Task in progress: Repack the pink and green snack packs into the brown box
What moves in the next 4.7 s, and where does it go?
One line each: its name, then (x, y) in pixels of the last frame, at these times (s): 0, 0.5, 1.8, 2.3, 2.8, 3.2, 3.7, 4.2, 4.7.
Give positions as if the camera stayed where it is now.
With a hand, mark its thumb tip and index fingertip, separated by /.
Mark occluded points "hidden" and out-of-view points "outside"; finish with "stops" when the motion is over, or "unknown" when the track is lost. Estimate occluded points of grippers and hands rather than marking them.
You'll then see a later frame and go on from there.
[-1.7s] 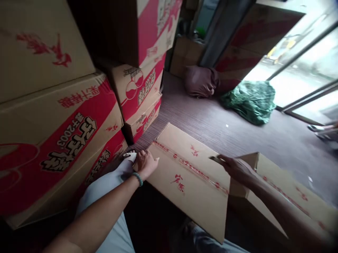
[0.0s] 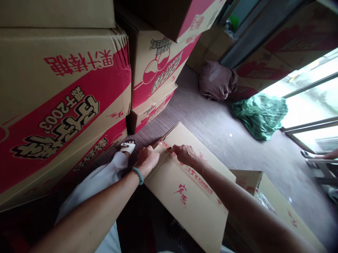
brown cardboard box with red print: (189, 184) (189, 183) hidden (190, 182) (191, 181) (187, 178) (190, 181) (197, 186) (202, 190)
small pale green utility knife: (171, 150) (188, 166) (234, 212) (182, 141) (177, 142) (178, 141) (202, 184) (219, 200) (237, 216)
left hand: (154, 155)/(153, 153) (164, 149)/(157, 153) unknown
right hand: (176, 150)/(175, 152) (192, 169)/(191, 170) (244, 222)/(240, 222) (182, 143)/(182, 144) (178, 142)/(178, 142) (182, 145)/(181, 145) (206, 190)/(202, 188) unknown

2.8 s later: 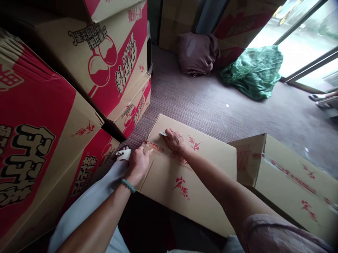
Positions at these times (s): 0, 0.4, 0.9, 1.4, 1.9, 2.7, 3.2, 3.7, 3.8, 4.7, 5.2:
brown cardboard box with red print: (186, 171) (183, 168) (186, 171) (193, 175) (199, 177) (193, 175) (193, 176) (189, 174) (188, 175) (189, 171) (186, 170)
small pale green utility knife: (164, 135) (164, 134) (200, 170) (223, 180) (246, 190) (244, 183) (241, 218) (241, 194) (241, 194) (239, 190) (237, 191)
left hand: (149, 151)/(145, 153) (148, 149)/(143, 151) (163, 149)/(152, 139) (220, 187)/(214, 174) (216, 192)/(213, 177) (200, 202)/(202, 187) (203, 204)/(204, 188) (204, 206)/(206, 190) (204, 207)/(206, 191) (146, 159)/(133, 155) (147, 156)/(136, 157)
right hand: (164, 135)/(166, 135) (169, 137)/(168, 137) (205, 175)/(202, 174) unknown

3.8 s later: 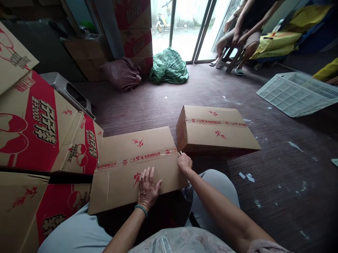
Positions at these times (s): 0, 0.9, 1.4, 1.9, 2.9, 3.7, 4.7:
brown cardboard box with red print: (137, 167) (141, 164) (139, 165) (138, 165) (139, 165) (143, 164) (146, 167)
small pale green utility knife: (181, 154) (178, 153) (178, 154) hidden (179, 159) (182, 164) (179, 182)
left hand: (159, 180)/(153, 168) (102, 179)/(92, 184) (102, 176)/(94, 184) (102, 175)/(93, 184) (154, 159)/(152, 154) (171, 159)/(172, 161) (149, 172)/(142, 164)
right hand: (180, 154)/(180, 158) (170, 154)/(178, 158) (175, 154)/(177, 158) unknown

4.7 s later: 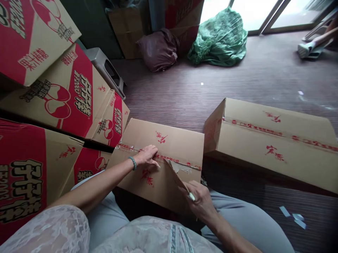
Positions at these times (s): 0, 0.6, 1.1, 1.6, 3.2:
brown cardboard box with red print: (157, 163) (155, 167) (156, 171) (149, 172) hidden
small pale green utility knife: (191, 196) (191, 200) (195, 190) (168, 168) (129, 146)
left hand: (160, 168)/(155, 157) (159, 168)/(153, 157) (125, 150)/(115, 146) (121, 151)/(116, 153) unknown
right hand: (182, 187)/(184, 194) (181, 192)/(185, 202) (186, 199)/(181, 187) (162, 179)/(173, 178) (129, 143)/(130, 142)

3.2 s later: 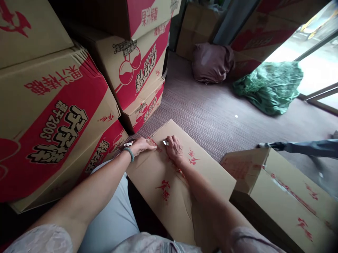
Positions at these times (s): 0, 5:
right hand: (168, 141)/(167, 139) (246, 237)/(240, 225)

